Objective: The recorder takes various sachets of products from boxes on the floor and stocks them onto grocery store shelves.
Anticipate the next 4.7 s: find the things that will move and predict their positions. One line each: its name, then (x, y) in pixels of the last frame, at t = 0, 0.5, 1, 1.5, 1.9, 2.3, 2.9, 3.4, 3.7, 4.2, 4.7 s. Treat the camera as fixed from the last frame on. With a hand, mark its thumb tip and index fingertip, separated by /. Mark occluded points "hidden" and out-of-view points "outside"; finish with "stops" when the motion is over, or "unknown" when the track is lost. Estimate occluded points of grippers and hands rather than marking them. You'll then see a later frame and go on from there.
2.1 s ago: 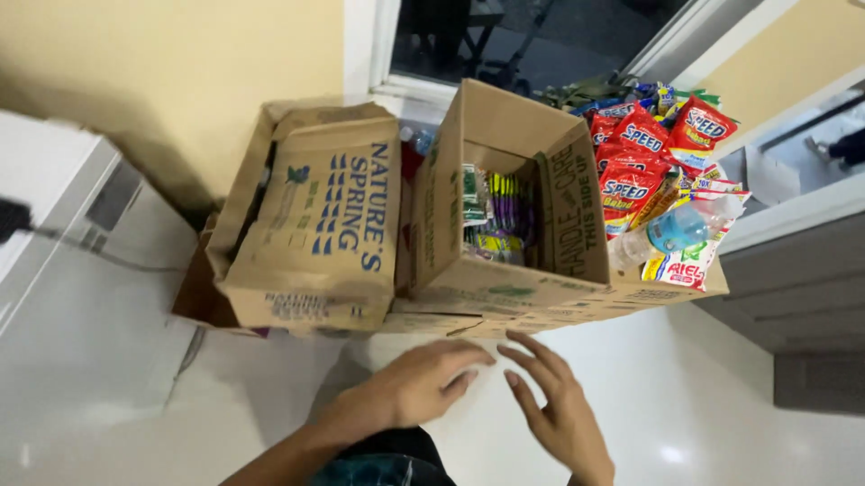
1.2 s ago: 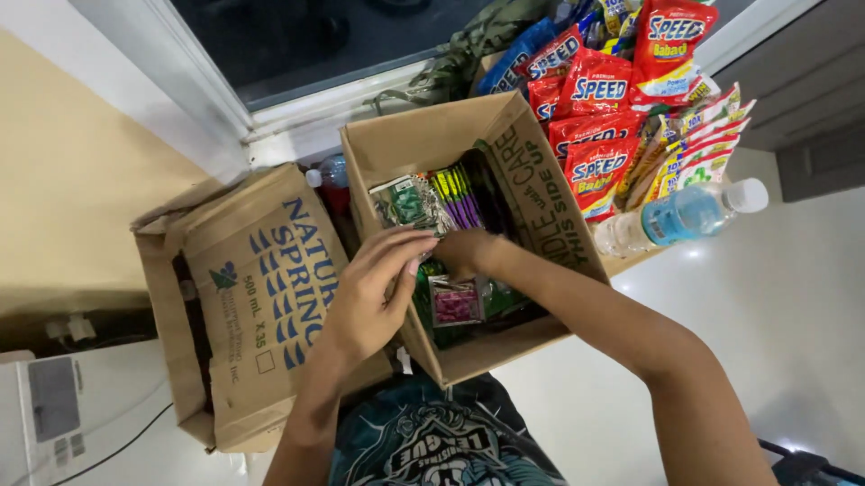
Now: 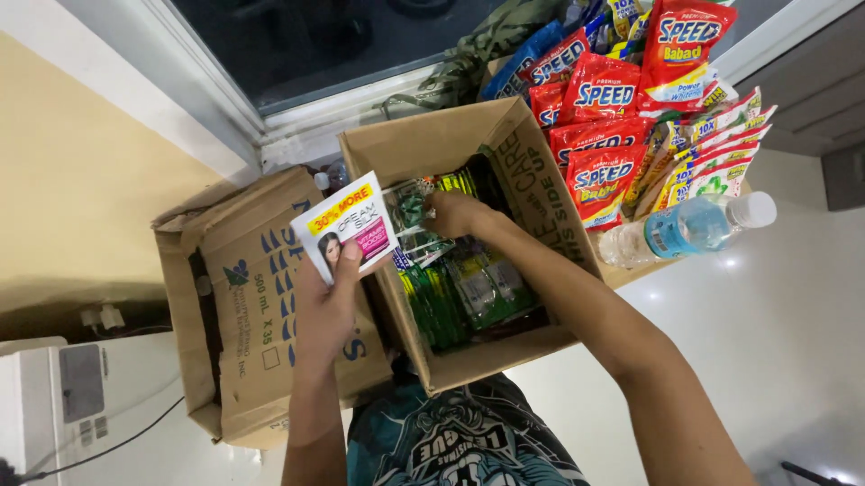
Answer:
pink and white Cream Silk sachet: (346, 227) (320, 242) (413, 233) (392, 317) outside outside outside outside outside outside outside
pink and green Palmolive sachet: hidden (400, 208) (433, 230) (420, 322) outside outside outside outside outside outside outside
left hand: (350, 248)/(352, 239) (326, 255)/(325, 231) (417, 260)/(417, 218) (393, 337)/(398, 303) outside outside outside outside outside outside outside
right hand: (419, 226)/(425, 215) (396, 213)/(402, 216) (444, 225)/(435, 236) (419, 347)/(426, 269) outside outside outside outside outside outside outside

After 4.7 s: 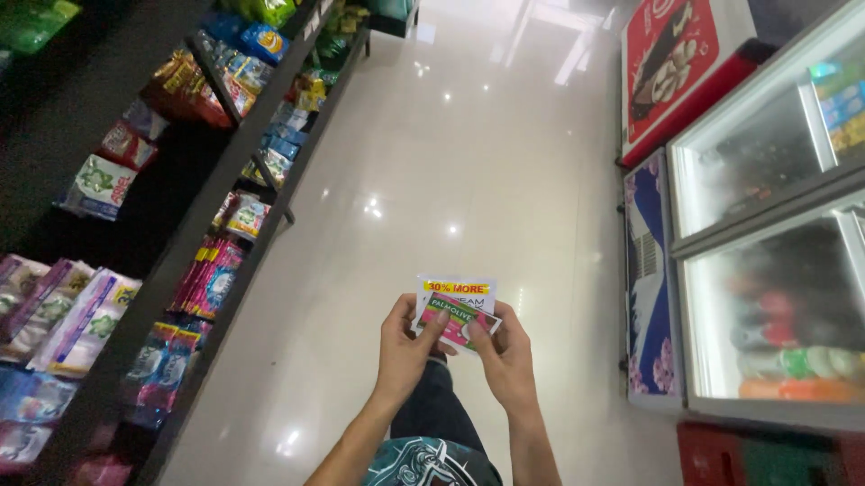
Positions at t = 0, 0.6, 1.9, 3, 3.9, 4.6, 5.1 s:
pink and white Cream Silk sachet: (456, 298) (431, 63) outside outside outside outside outside
pink and green Palmolive sachet: (457, 321) (450, 111) outside outside hidden outside outside
left hand: (443, 313)/(439, 302) (433, 116)/(424, 115) outside outside outside outside outside
right hand: (477, 322)/(474, 305) (461, 115)/(461, 111) outside outside outside outside outside

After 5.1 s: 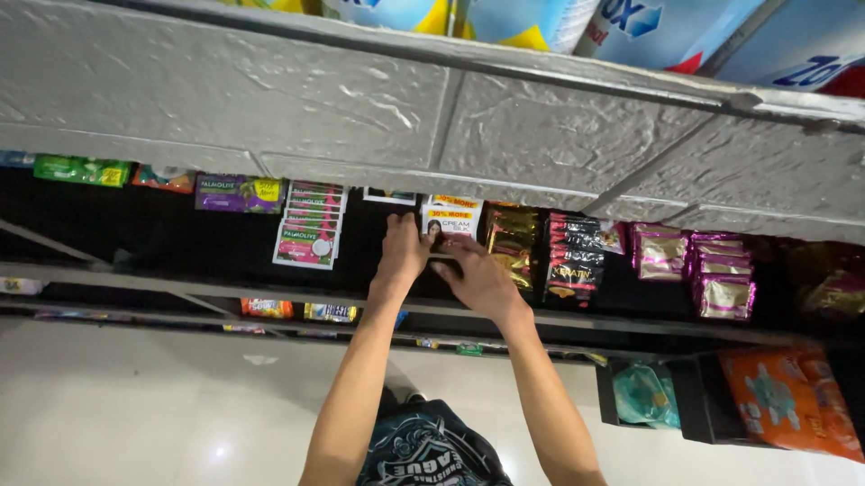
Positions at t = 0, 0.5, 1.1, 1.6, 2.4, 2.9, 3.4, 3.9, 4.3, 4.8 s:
pink and white Cream Silk sachet: (451, 231) (455, 226) (451, 222) (448, 223) (325, 297) hidden hidden hidden hidden hidden
left hand: (434, 230)/(417, 220) (437, 228)/(423, 215) (434, 221)/(420, 181) (442, 220)/(430, 178) (112, 440)/(81, 395) outside outside outside outside outside
right hand: (440, 263)/(444, 239) (445, 260)/(451, 232) (448, 229)/(451, 205) (454, 225)/(451, 198) (159, 400)/(147, 369) outside outside outside outside outside

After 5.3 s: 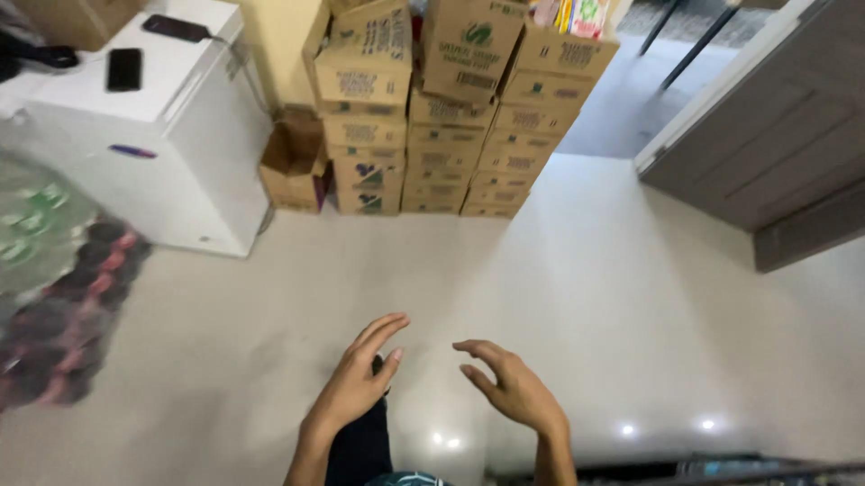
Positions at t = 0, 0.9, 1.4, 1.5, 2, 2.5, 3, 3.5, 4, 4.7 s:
stack of green Cream Silk sachets: hidden (454, 23) (454, 23) (454, 23) (454, 23) (457, 44) outside outside (525, 82) (532, 290)
left hand: (402, 353)/(408, 322) (467, 67)/(473, 57) outside outside outside outside outside outside (532, 95)/(546, 126) (526, 308)/(507, 342)
right hand: (464, 370)/(458, 351) (495, 91)/(495, 91) outside outside (459, 35)/(461, 34) (448, 50)/(451, 53) outside (516, 12)/(524, 8) (485, 102)/(524, 97) (512, 266)/(545, 297)

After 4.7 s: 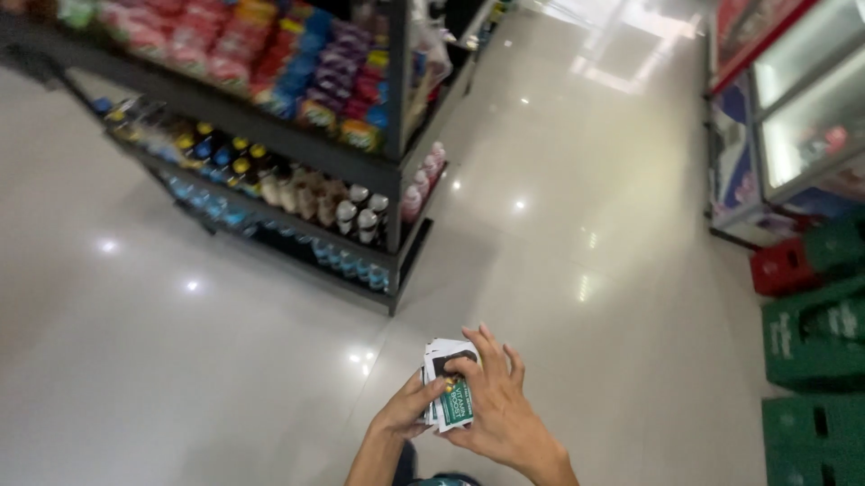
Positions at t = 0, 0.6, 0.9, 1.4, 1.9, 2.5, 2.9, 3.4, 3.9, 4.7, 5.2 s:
stack of green Cream Silk sachets: (451, 385) (578, 258) (650, 192) (657, 115) (654, 33) outside outside outside outside outside outside
left hand: (442, 378)/(460, 361) (561, 259)/(576, 270) (625, 189)/(636, 207) (641, 128)/(648, 135) (638, 58)/(645, 61) outside outside outside outside outside outside
right hand: (441, 434)/(451, 366) (565, 285)/(588, 242) (640, 217)/(662, 167) (653, 138)/(662, 89) (663, 23)/(657, 14) outside outside outside outside outside outside

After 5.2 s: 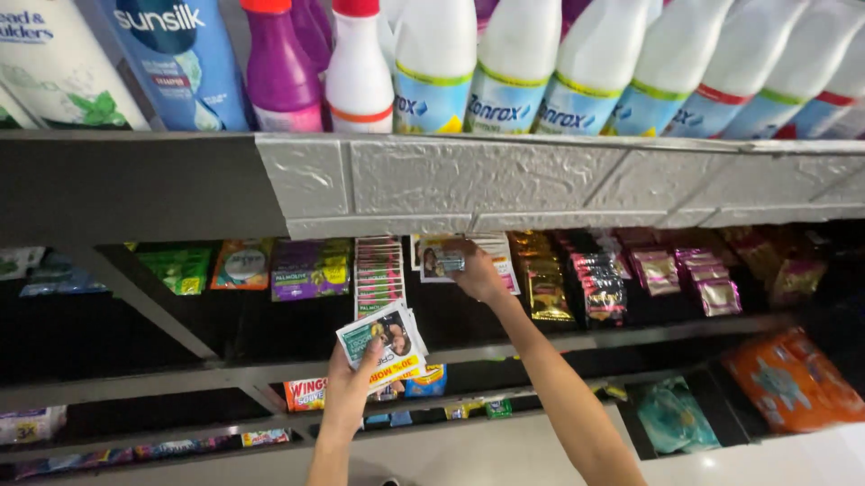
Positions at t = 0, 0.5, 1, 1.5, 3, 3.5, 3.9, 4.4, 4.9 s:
stack of green Cream Silk sachets: (383, 346) (390, 340) (401, 341) (393, 328) (407, 325) (406, 323) (407, 324) (400, 331) (436, 344)
green and white Cream Silk sachet: hidden hidden hidden (433, 320) (435, 269) (434, 270) (436, 272) (441, 264) (441, 264)
green and white Cream Silk sachet: hidden hidden hidden hidden hidden hidden hidden (432, 333) (441, 304)
left hand: (377, 340)/(378, 326) (384, 335)/(379, 319) (396, 338)/(389, 324) (415, 337)/(398, 314) (410, 324)/(398, 309) (409, 325)/(397, 308) (409, 326)/(398, 309) (420, 338)/(411, 323) (436, 339)/(427, 324)
right hand: (448, 270)/(447, 245) (429, 284)/(423, 255) (424, 282)/(421, 255) (446, 313)/(453, 307) (446, 269)/(445, 256) (427, 293)/(419, 268) (429, 297)/(419, 271) (431, 322)/(411, 288) (460, 286)/(467, 282)

